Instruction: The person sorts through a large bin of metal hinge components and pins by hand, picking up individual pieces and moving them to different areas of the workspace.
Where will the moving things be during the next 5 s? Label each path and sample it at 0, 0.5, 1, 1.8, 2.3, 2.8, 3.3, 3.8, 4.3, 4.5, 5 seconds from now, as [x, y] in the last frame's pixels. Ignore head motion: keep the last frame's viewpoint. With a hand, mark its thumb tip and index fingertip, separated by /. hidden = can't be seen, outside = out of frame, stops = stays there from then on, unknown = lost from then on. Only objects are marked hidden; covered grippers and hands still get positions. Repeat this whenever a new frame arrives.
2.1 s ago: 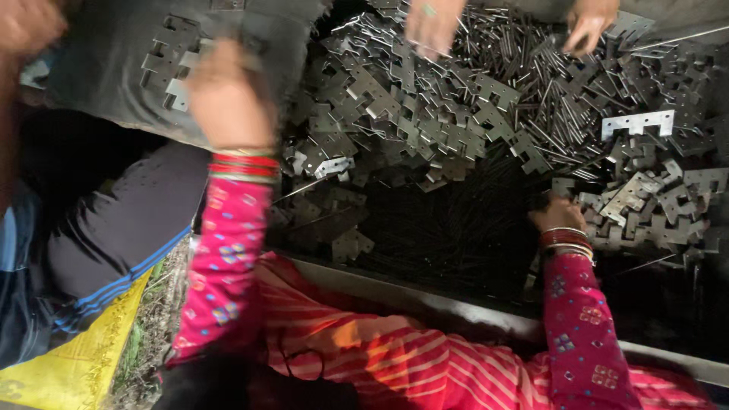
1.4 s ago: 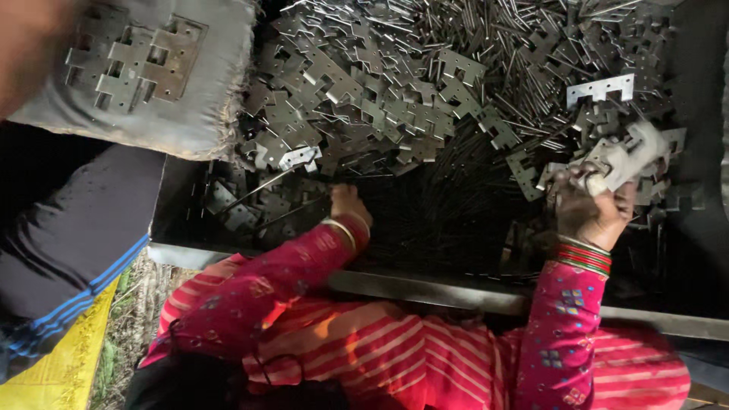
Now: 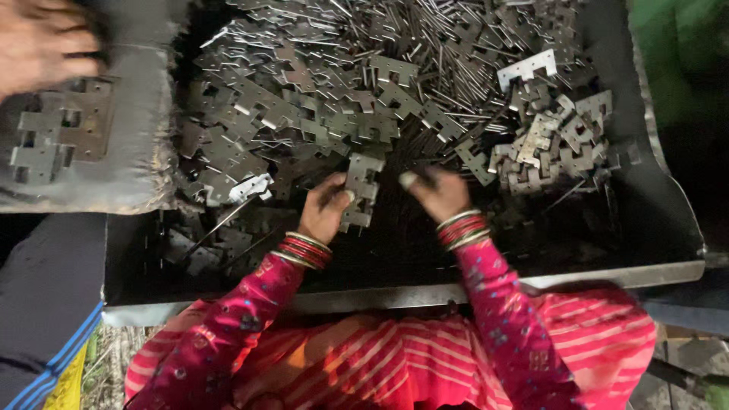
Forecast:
notched steel hinge: [362, 190] [229, 105] outside outside [32, 142] hidden hidden hidden hidden hidden hidden
notched steel hinge: hidden hidden hidden [462, 160] [336, 210] [333, 189] [289, 152] [59, 113] [61, 119] stops
notched steel hinge: hidden hidden hidden hidden hidden hidden hidden hidden hidden [490, 187] [338, 196]
left hand: [348, 196]/[351, 180] [227, 146]/[217, 125] outside [325, 257]/[325, 238] [344, 209]/[342, 199] [329, 182]/[326, 167] [270, 169]/[269, 150] [147, 122]/[120, 97] [299, 213]/[292, 212] [305, 209]/[298, 207] [325, 184]/[327, 176]
right hand: [412, 180]/[424, 172] [456, 167]/[475, 155] [454, 167]/[473, 150] [439, 170]/[459, 182] [417, 167]/[431, 164] [448, 173]/[447, 173] [424, 186]/[437, 181] [503, 185]/[525, 171] [596, 155]/[564, 150] [491, 164]/[478, 162] [410, 201]/[409, 194]

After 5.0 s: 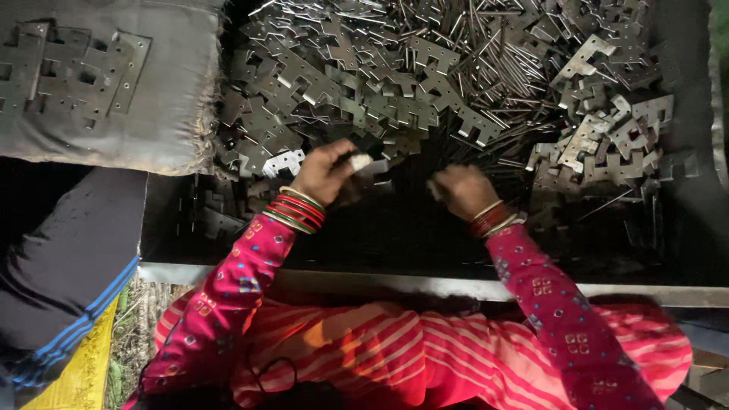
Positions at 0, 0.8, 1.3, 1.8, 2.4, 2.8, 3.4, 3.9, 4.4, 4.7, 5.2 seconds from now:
notched steel hinge: [371, 175] [394, 199] [392, 178] [397, 187] [114, 43] [115, 79] [115, 79] [115, 79] [115, 79] hidden hidden
notched steel hinge: hidden hidden hidden hidden hidden [502, 165] [506, 183] [346, 124] [393, 189] [323, 91] [230, 77]
left hand: [362, 162]/[364, 154] [391, 202]/[391, 182] [379, 184]/[375, 164] [385, 189]/[384, 167] [121, 78]/[101, 34] [325, 164]/[321, 168] [343, 178]/[342, 173] [343, 150]/[329, 122] [388, 189]/[392, 179] [299, 129]/[302, 100] [175, 63]/[119, 27]
right hand: [441, 190]/[441, 182] [415, 189]/[413, 175] [527, 169]/[556, 166] [479, 170]/[477, 168] [450, 200]/[444, 188] [482, 166]/[491, 159] [507, 160]/[504, 159] [474, 176]/[461, 159] [436, 188]/[441, 177] [534, 176]/[570, 171] [522, 185]/[561, 171]

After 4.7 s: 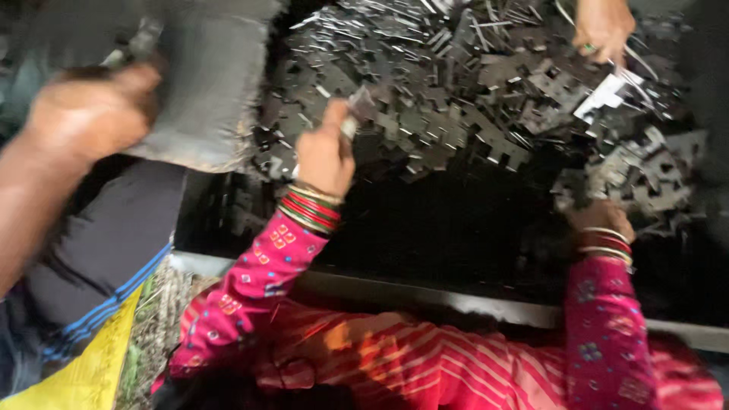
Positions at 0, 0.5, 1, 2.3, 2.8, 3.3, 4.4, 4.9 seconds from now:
notched steel hinge: [362, 105] [277, 86] [194, 68] hidden hidden hidden hidden hidden
notched steel hinge: hidden [572, 187] [613, 211] [432, 157] [404, 116] [200, 50] [190, 66] [190, 66]
notched steel hinge: hidden hidden hidden hidden hidden [567, 193] [402, 135] [437, 194]
left hand: [337, 139]/[343, 112] [230, 70]/[187, 35] [416, 154]/[427, 130] [418, 160]/[421, 152] [374, 132]/[382, 119] [236, 89]/[203, 55] [390, 137]/[393, 131] [435, 211]/[424, 189]
right hand: [560, 203]/[597, 201] [547, 211]/[588, 200] [647, 194]/[625, 189] [575, 169]/[559, 169] [498, 205]/[512, 198] [555, 211]/[564, 198] [583, 176]/[586, 172] [468, 191]/[457, 187]

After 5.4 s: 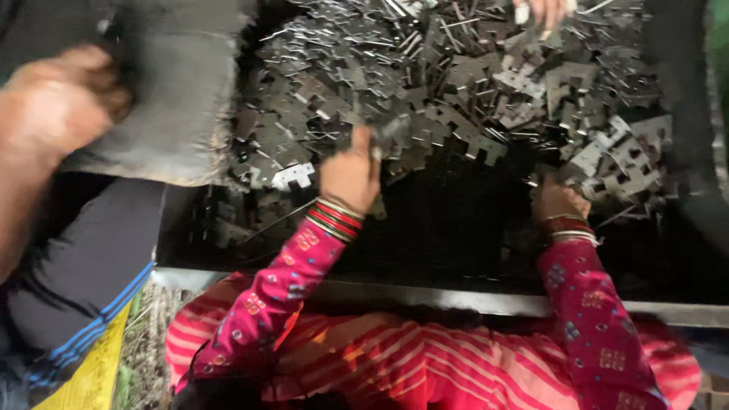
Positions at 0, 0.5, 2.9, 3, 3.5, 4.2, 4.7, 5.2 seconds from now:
notched steel hinge: [387, 131] [159, 77] hidden hidden hidden hidden hidden hidden
notched steel hinge leaf: hidden [530, 190] hidden [157, 76] [161, 83] hidden hidden hidden
notched steel hinge leaf: hidden hidden hidden hidden [548, 221] [392, 186] [410, 162] [326, 112]
notched steel hinge leaf: hidden hidden hidden hidden hidden [495, 180] [521, 191] [347, 123]
left hand: [364, 160]/[360, 133] [160, 86]/[134, 66] [170, 102]/[164, 97] [199, 102]/[192, 100] [426, 165]/[424, 154] [378, 203]/[381, 178] [401, 193]/[403, 162] [307, 144]/[316, 132]
right hand: [547, 189]/[548, 177] [557, 181]/[559, 176] [546, 239]/[563, 227] [545, 239]/[558, 225] [567, 214]/[573, 207] [490, 187]/[505, 190] [513, 176]/[496, 171] [504, 225]/[514, 206]

